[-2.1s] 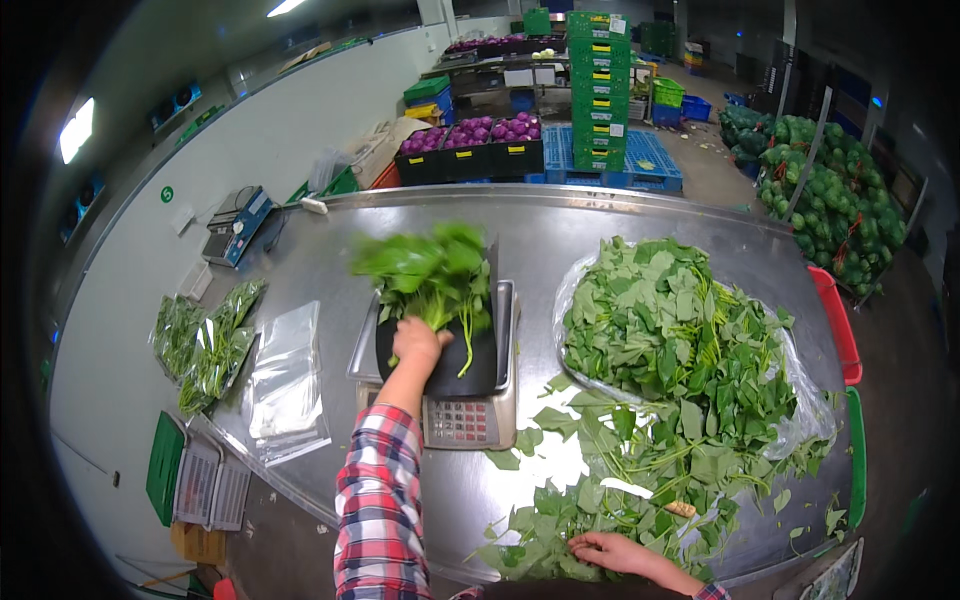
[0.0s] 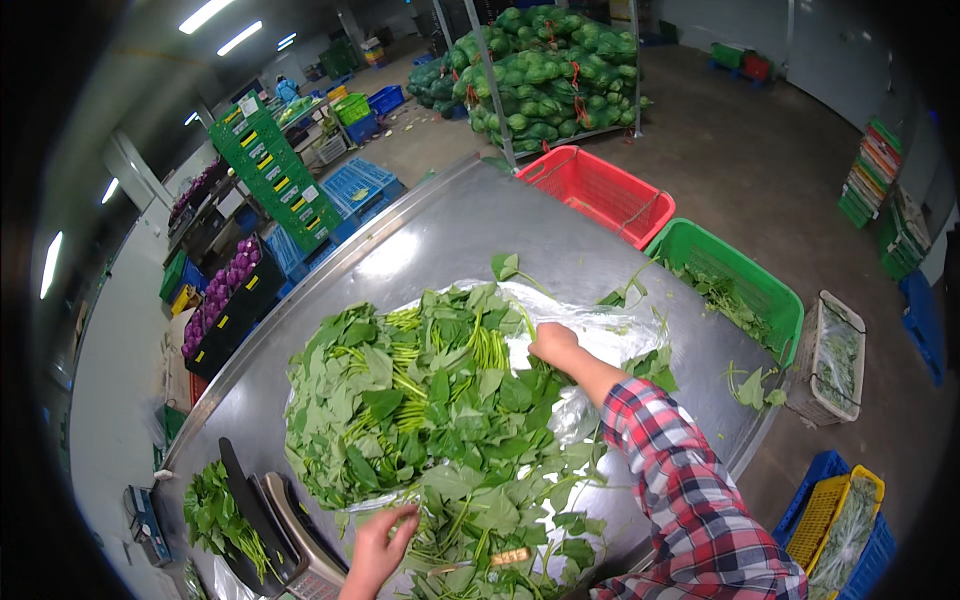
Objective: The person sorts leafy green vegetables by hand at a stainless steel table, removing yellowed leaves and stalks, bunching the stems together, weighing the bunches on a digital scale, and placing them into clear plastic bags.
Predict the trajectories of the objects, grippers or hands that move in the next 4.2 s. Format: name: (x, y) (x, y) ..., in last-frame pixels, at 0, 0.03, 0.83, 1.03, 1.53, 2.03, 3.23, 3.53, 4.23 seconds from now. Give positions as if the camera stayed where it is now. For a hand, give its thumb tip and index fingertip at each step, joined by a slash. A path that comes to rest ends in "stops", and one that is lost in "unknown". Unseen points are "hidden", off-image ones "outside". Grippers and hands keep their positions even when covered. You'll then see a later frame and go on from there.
large bunch of leafy greens: (487, 382) (490, 382) (471, 394) (467, 437) (447, 530) outside outside outside outside
curved knife with wooden handle: (492, 561) (492, 561) (492, 561) (492, 561) (492, 561) (478, 559) (488, 567) outside outside
left hand: (416, 523)/(413, 510) (423, 502)/(420, 488) (492, 402)/(479, 389) (478, 444)/(469, 428) (495, 555)/(434, 467) outside outside outside outside
right hand: (533, 346)/(544, 337) (534, 346)/(543, 338) (493, 419)/(493, 402) (485, 438)/(492, 374) (428, 570)/(412, 532) (504, 562)/(504, 540) (489, 573)/(502, 557) outside (450, 596)/(452, 590)

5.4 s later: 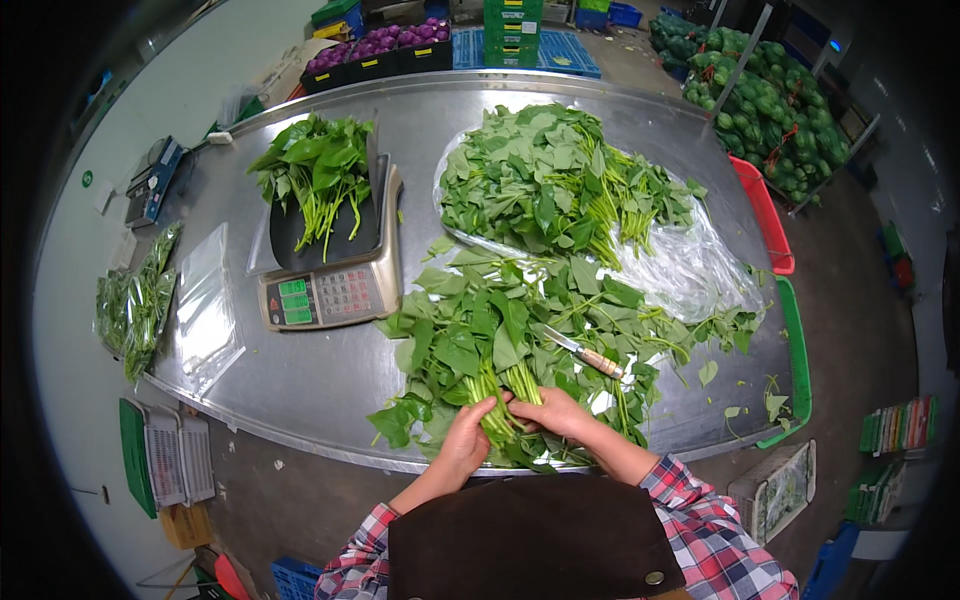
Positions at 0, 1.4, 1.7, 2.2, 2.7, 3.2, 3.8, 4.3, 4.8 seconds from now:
large bunch of leafy greens: (483, 367) (445, 346) (471, 361) (464, 453) (475, 424) (435, 443) (402, 450) (410, 449) (421, 451)
left hand: (489, 398)/(501, 394) (467, 395)/(489, 393) (507, 420)/(521, 418) (487, 449)/(501, 380) (470, 490)/(479, 457) (448, 508)/(462, 464) (396, 509)/(407, 448) (397, 510)/(422, 449) (383, 505)/(423, 449)
right hand: (509, 405)/(508, 404) (644, 384)/(666, 385) (505, 407)/(501, 420) (554, 454)/(534, 441) (517, 350)/(521, 319) (512, 386)/(509, 377) (583, 311)/(585, 308) (542, 352)/(542, 365) (446, 411)/(452, 384)

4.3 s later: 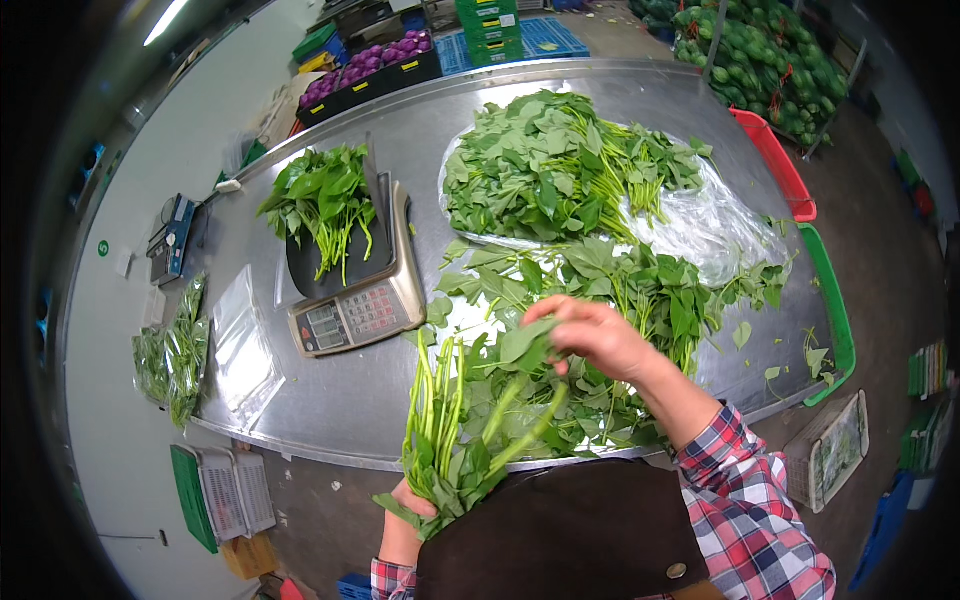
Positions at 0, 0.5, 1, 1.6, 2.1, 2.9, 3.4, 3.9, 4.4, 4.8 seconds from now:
large bunch of leafy greens: (447, 450) (455, 450) (454, 444) (429, 415) (418, 405) (410, 418) (432, 408) (428, 415) (400, 407) (408, 435)
left hand: (438, 510)/(460, 448) (425, 506)/(461, 449) (420, 504)/(459, 444) (393, 434)/(429, 394) (383, 430)/(422, 396) (386, 428)/(433, 418) (406, 422)/(449, 416) (407, 427)/(446, 420) (402, 449)/(393, 408) (404, 482)/(408, 439)
right hand: (555, 338)/(558, 351) (472, 408)/(475, 381) (489, 402)/(495, 330) (478, 409)/(476, 340) (558, 326)/(553, 314) (529, 305)/(529, 299) (496, 301)/(491, 293) (502, 389)/(478, 377) (576, 319)/(561, 313) (495, 328)/(498, 277)

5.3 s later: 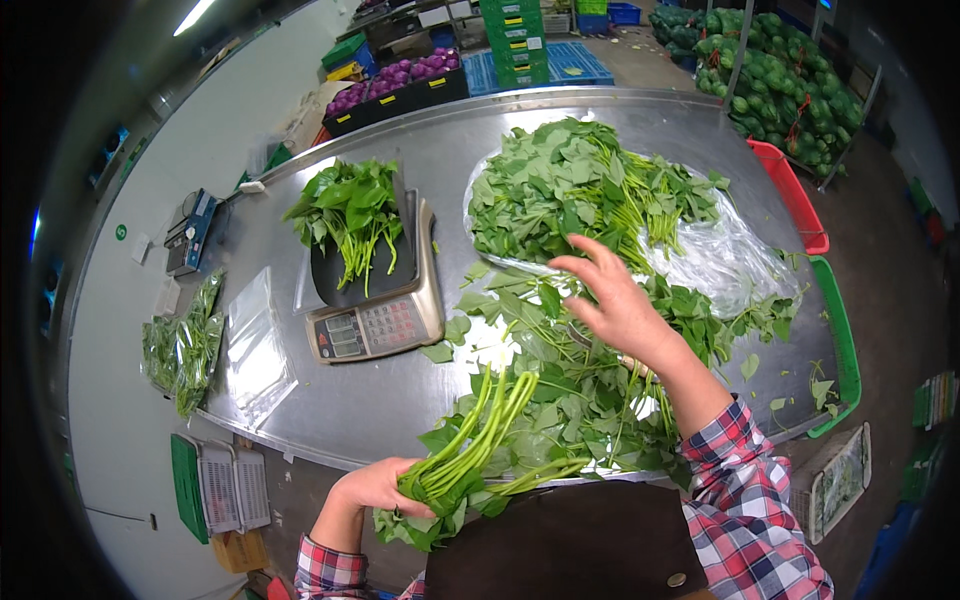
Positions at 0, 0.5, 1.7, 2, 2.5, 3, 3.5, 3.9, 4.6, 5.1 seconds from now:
large bunch of leafy greens: (450, 468) (470, 454) (463, 432) (523, 346) (500, 398) (503, 415) (491, 393) (481, 406) (462, 395) (469, 388)
left hand: (429, 516)/(443, 479) (452, 506)/(462, 443) (421, 375)/(427, 355) (495, 425)/(514, 433) (504, 451)/(514, 448) (520, 451)/(541, 446) (529, 442)/(535, 430) (526, 450)/(539, 432) (495, 442)/(508, 427) (511, 448)/(526, 433)
right hand: (562, 293)/(561, 276) (511, 375)/(507, 377) (549, 456)/(547, 460) (545, 408)/(534, 410) (537, 446)/(529, 454) (526, 445)/(524, 457) (496, 438)/(511, 428) (532, 438)/(536, 431) (508, 415)/(514, 391) (500, 422)/(504, 390)

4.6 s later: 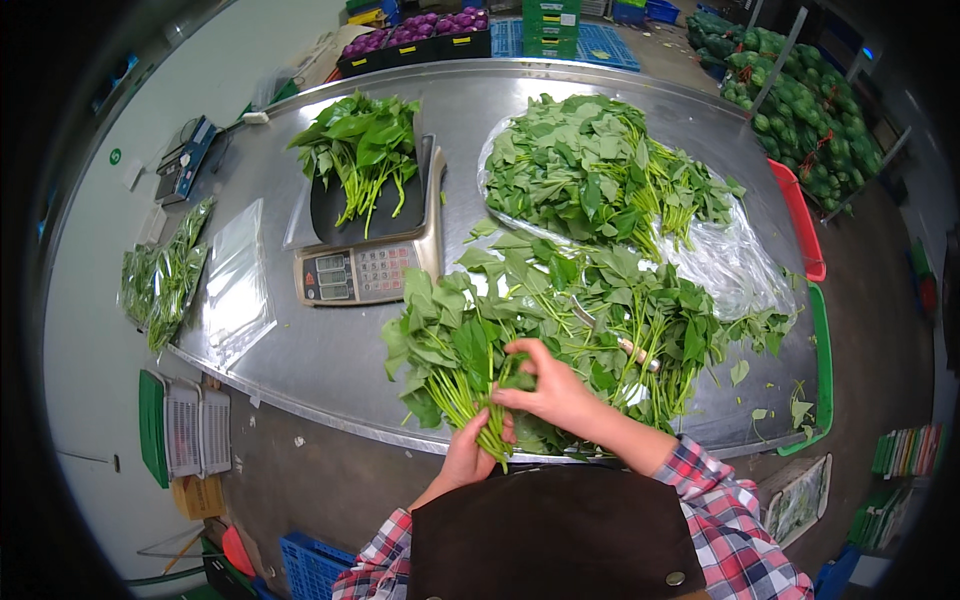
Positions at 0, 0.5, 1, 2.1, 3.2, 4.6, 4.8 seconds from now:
large bunch of leafy greens: (454, 355) (463, 349) (460, 370) (523, 317) (444, 362) (386, 387) (371, 399)
left hand: (483, 409)/(497, 395) (499, 418)/(514, 404) (484, 410)/(499, 399) (506, 442)/(494, 404) (499, 423)/(513, 430) (459, 425)/(480, 440) (435, 431)/(460, 448)
right hand: (506, 383)/(515, 358) (495, 389)/(502, 356) (534, 466)/(533, 464) (499, 369)/(489, 370) (477, 387)/(484, 380) (447, 422)/(430, 412) (435, 404)/(425, 396)

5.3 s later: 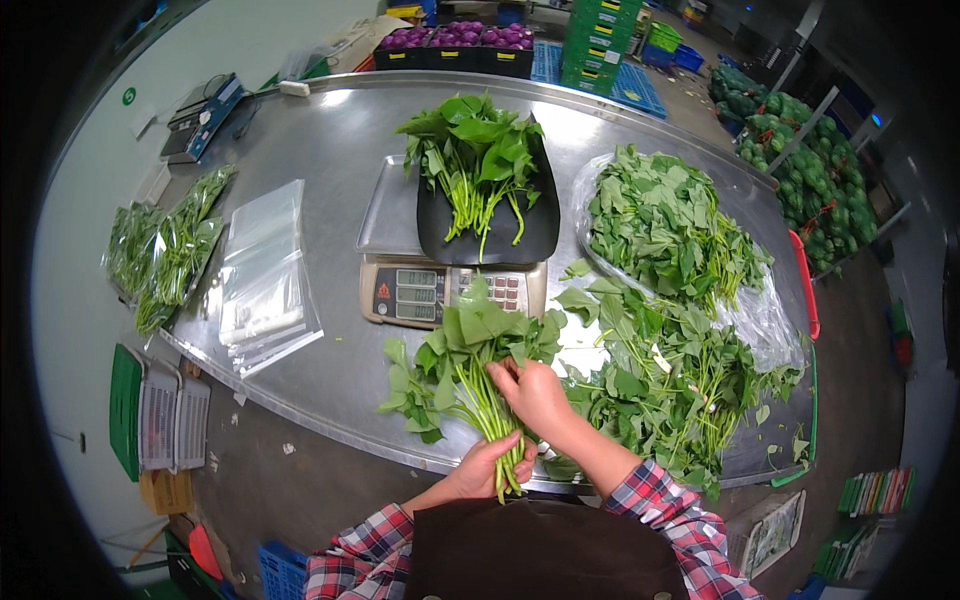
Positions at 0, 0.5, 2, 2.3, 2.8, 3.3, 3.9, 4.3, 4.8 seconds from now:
large bunch of leafy greens: (468, 367) (447, 370) (504, 107) (498, 146) stops
small bunch of leafy greens: (720, 393) (720, 393) (720, 393) (720, 393) (720, 393) (720, 393) (752, 382) (663, 382) (644, 401)
left hand: (515, 431)/(528, 451) (491, 415)/(515, 435) (452, 450)/(455, 435) (444, 447)/(450, 436) (498, 456)/(507, 445) (584, 462)/(588, 457) (650, 448)/(650, 446) (679, 421)/(680, 415) (571, 429)/(579, 424)
right hand: (493, 373)/(501, 371) (494, 366)/(494, 367) (483, 147)/(511, 136) (480, 183)/(515, 164) (644, 360)/(648, 348) (713, 464)/(718, 463) (761, 421)/(754, 421) (686, 437)/(677, 440) (686, 459)/(687, 462)

